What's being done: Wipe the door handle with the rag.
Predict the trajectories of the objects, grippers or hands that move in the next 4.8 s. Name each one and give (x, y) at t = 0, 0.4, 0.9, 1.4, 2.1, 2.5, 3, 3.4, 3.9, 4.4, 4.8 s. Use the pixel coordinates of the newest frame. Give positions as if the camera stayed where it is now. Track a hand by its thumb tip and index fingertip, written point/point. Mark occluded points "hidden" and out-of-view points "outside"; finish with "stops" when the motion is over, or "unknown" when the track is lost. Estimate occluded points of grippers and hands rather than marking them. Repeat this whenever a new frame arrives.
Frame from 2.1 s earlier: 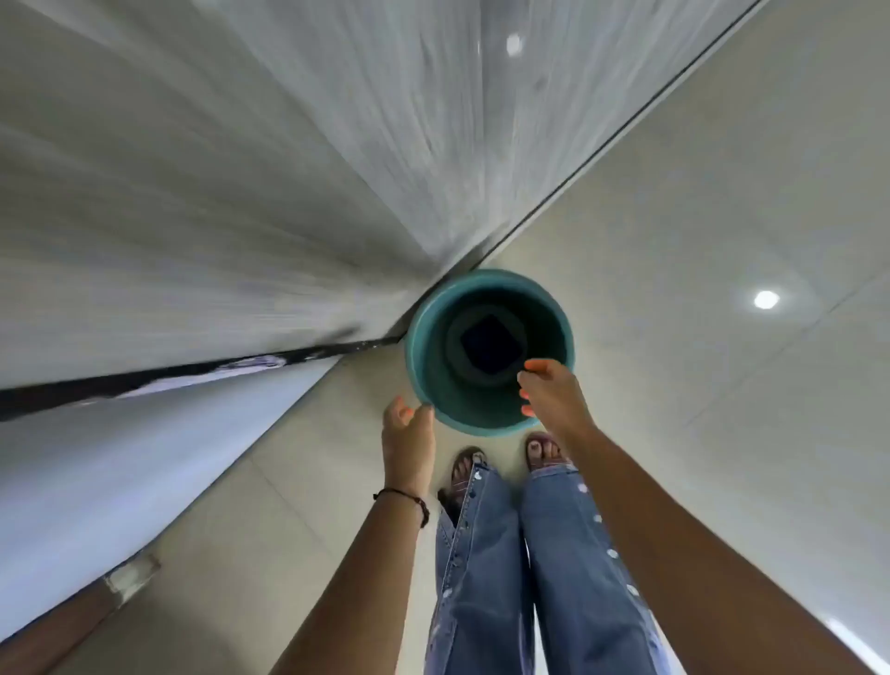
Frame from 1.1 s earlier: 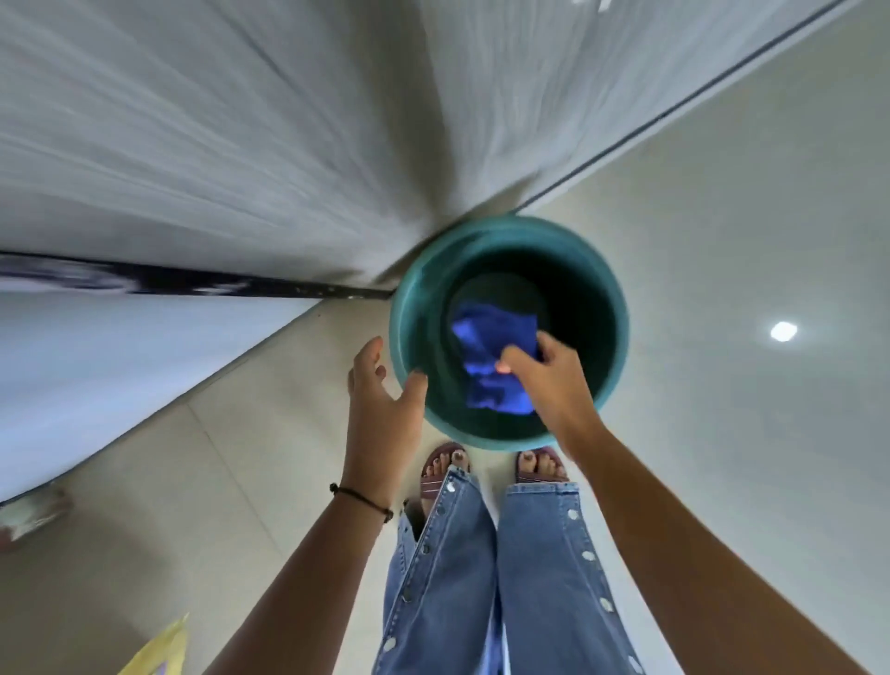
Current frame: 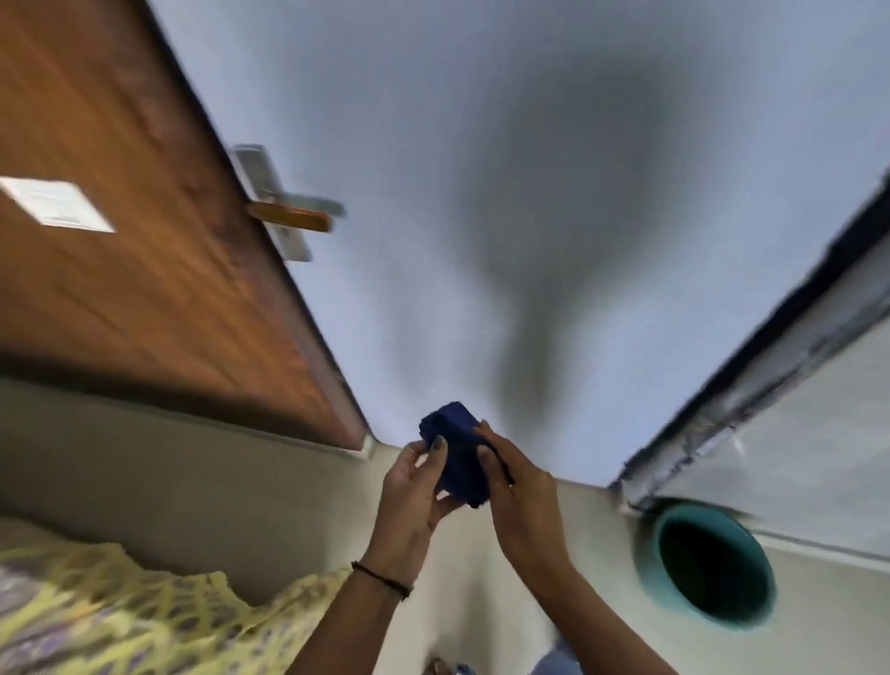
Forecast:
dark blue rag: (460, 451) (309, 351) (233, 182) (236, 204) (233, 205) (282, 219) (306, 221) (306, 232) (292, 235) (263, 228) (246, 234)
left hand: (443, 443)/(457, 437) (240, 337)/(290, 340) (141, 186)/(114, 145) (157, 178)/(94, 115) (159, 176)/(100, 114) stops
right hand: (482, 450)/(467, 422) (283, 367)/(287, 318) (210, 189)/(209, 150) (218, 204)/(229, 181) (214, 199)/(223, 177) (265, 210)/(274, 190) (284, 209)/(307, 195) (291, 219)/(305, 218) (277, 218)/(286, 216) (246, 209)/(258, 207) (227, 216)/(243, 211)

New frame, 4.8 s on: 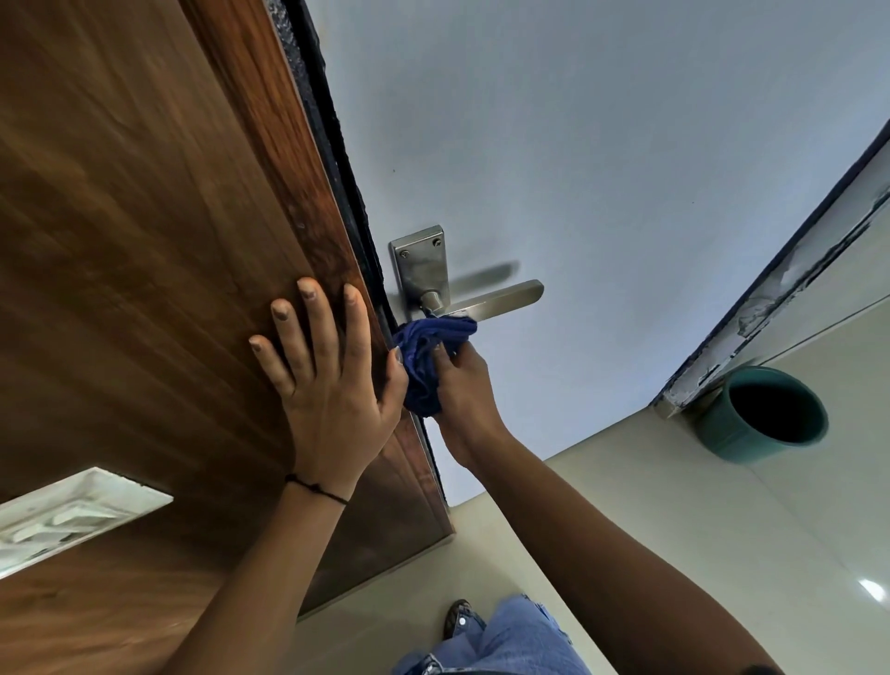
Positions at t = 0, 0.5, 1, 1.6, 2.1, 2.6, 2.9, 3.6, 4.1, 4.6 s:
dark blue rag: (427, 359) (455, 375) (439, 355) (476, 335) (456, 330) (465, 315) (538, 318) (439, 361) (440, 370) (616, 385)
left hand: (390, 342)/(345, 284) (390, 339)/(343, 284) (390, 343)/(343, 287) (389, 342)/(344, 285) (389, 343)/(347, 286) (388, 340)/(347, 286) (389, 339)/(348, 283) (392, 340)/(353, 286) (388, 343)/(350, 287) (585, 352)/(567, 281)
right hand: (432, 346)/(426, 332) (462, 364)/(466, 341) (449, 358)/(439, 312) (483, 337)/(481, 296) (463, 341)/(451, 297) (470, 325)/(450, 299) (555, 305)/(534, 277) (444, 344)/(442, 319) (450, 359)/(468, 347) (626, 369)/(629, 350)

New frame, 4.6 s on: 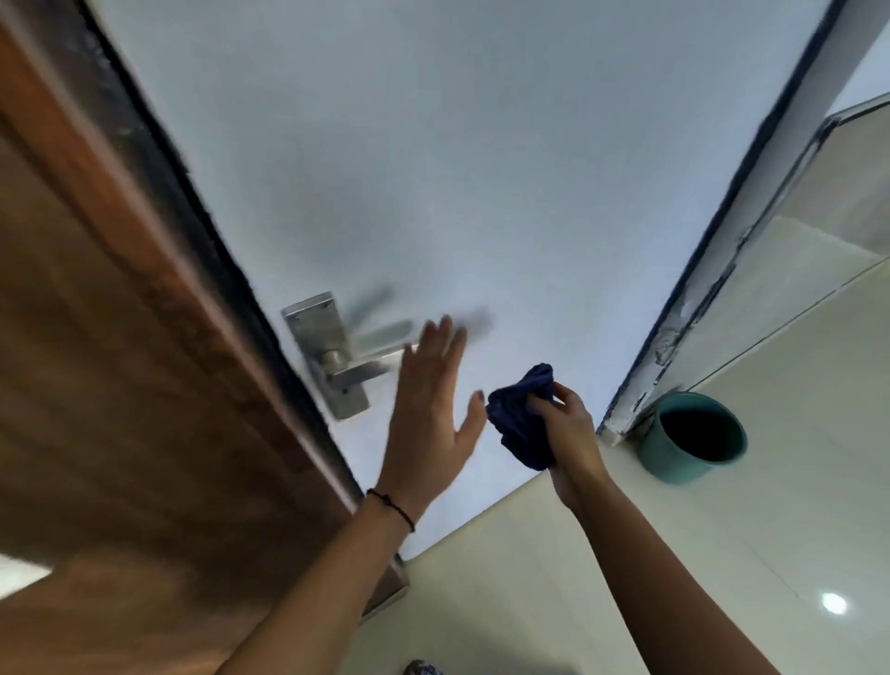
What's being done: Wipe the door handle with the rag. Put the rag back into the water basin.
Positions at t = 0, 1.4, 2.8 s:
dark blue rag: (523, 415) (863, 388) (690, 430)
left hand: (478, 386)/(458, 323) (864, 362)/(848, 386) (685, 438)/(675, 433)
right hand: (528, 400)/(534, 382) (864, 385)/(862, 392) (705, 439)/(696, 433)

